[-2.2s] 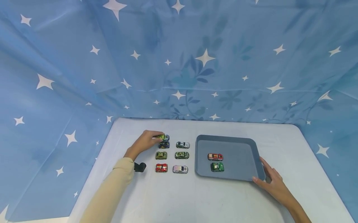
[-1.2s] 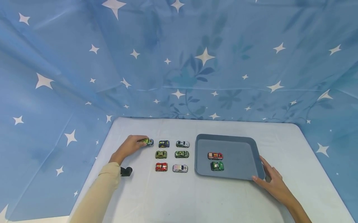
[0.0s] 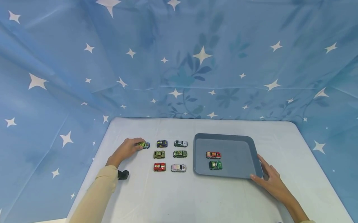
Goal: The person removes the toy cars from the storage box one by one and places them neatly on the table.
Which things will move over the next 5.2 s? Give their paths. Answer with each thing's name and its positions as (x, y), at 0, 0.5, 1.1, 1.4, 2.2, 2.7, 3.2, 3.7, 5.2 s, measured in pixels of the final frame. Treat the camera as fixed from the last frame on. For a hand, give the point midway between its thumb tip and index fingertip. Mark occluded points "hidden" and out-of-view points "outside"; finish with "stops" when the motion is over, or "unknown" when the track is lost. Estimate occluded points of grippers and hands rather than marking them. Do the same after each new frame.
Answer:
left hand: (146, 145) (148, 141) (150, 134) (154, 132) (175, 131) (188, 130) (203, 133) (211, 137) (220, 151)

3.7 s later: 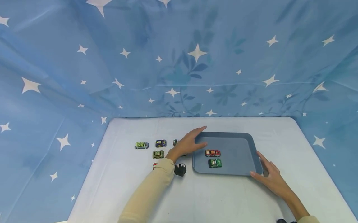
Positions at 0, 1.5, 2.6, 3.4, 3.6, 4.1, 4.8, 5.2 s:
orange-red toy car: (213, 153) (213, 153) (213, 153) (215, 151) (213, 150) (203, 148) (191, 145) (182, 145)
left hand: (210, 135) (219, 149) (218, 153) (219, 151) (217, 150) (207, 148) (195, 145) (186, 146)

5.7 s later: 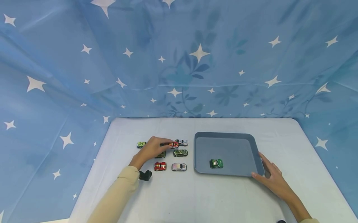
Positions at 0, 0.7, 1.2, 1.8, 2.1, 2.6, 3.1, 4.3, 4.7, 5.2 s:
orange-red toy car: (172, 145) (155, 147) (145, 151) (139, 154) (141, 155) stops
left hand: (175, 145) (158, 147) (148, 151) (141, 155) (143, 155) (144, 156) (144, 156) (153, 138) (167, 132) (181, 130)

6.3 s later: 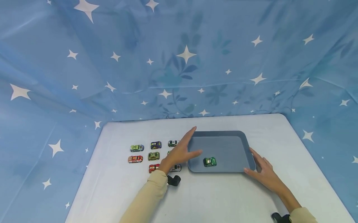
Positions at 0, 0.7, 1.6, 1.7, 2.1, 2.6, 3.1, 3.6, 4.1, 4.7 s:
emerald green toy car: (210, 162) (210, 162) (210, 162) (210, 161) (210, 161) (209, 162) (209, 161) (209, 159) (202, 156) (189, 154)
left hand: (202, 139) (212, 144) (216, 155) (216, 158) (215, 163) (215, 162) (215, 161) (215, 159) (207, 157) (194, 155)

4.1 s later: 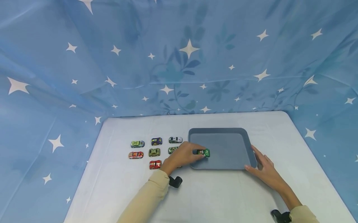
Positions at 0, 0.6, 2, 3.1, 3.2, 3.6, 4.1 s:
emerald green toy car: (203, 153) (190, 151) (150, 154) (132, 168) stops
left hand: (209, 154) (195, 152) (155, 156) (136, 168) stops

